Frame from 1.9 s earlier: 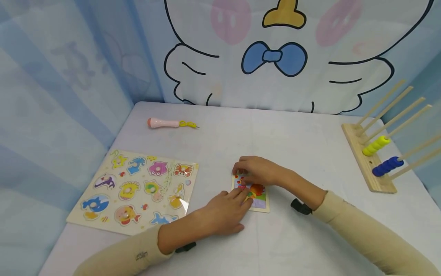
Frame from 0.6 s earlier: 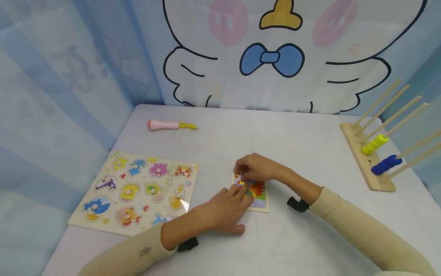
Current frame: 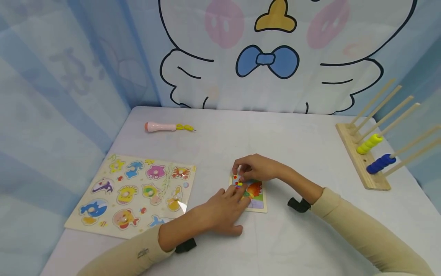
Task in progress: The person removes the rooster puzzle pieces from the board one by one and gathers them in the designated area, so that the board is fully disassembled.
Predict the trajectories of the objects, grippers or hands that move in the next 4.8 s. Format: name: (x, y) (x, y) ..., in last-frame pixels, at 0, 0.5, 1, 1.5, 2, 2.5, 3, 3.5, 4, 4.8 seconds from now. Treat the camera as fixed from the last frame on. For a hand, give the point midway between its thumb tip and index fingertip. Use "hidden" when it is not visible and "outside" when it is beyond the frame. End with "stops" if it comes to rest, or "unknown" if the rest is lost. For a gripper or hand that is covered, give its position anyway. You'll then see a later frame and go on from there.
puzzle piece with red and yellow spots: (237, 181) (271, 168) (273, 172) (273, 173) (272, 173) hidden hidden hidden hidden hidden
right hand: (240, 177) (273, 166) (274, 168) (275, 169) (275, 169) (253, 173) (247, 180) (247, 180) (247, 177) (250, 178)

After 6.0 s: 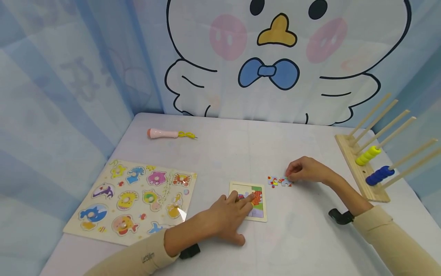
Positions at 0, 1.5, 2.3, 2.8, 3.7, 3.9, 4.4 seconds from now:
green and red puzzle piece: (256, 191) (256, 191) (256, 192) (257, 193) (257, 191) (267, 185) (300, 183)
right hand: (289, 178) (260, 186) (256, 190) (255, 189) (260, 188) (269, 182) (301, 177)

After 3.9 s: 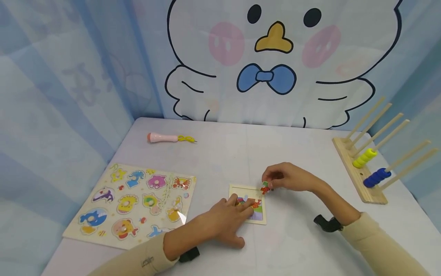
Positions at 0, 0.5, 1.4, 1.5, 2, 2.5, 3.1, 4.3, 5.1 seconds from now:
green and red puzzle piece: (266, 187) (299, 185) stops
lavender and green puzzle piece: (240, 199) (240, 199) (240, 199) (240, 199) (240, 199) (240, 199) (240, 199) (236, 201) (259, 192)
right hand: (268, 185) (300, 180) (296, 181) (296, 181) (297, 182) (290, 176) (243, 198) (242, 197) (262, 190)

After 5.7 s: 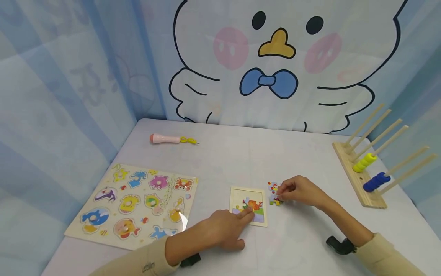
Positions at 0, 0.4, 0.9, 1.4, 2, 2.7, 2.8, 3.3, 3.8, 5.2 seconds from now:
multicolored rooster body puzzle piece: (248, 203) (248, 203) (248, 203) (248, 203) (248, 203) (247, 204) (247, 204) (247, 204) (248, 205) (287, 202)
right hand: (280, 197) (278, 195) (277, 195) (277, 195) (267, 194) (251, 203) (251, 203) (252, 202) (254, 202) (290, 195)

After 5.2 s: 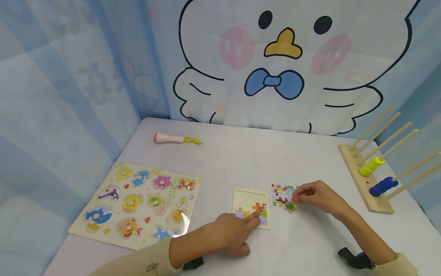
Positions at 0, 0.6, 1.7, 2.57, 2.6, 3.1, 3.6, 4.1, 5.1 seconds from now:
right hand: (294, 198) (295, 200) (291, 196) (266, 206) stops

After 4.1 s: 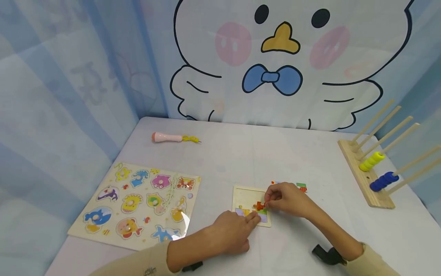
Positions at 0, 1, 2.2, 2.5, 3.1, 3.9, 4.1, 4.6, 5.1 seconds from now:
orange and green puzzle piece: (260, 206) (259, 206) (304, 202) stops
right hand: (268, 204) (268, 202) (309, 197) (310, 197) (309, 198) (309, 198) (309, 194) (272, 197) (248, 208)

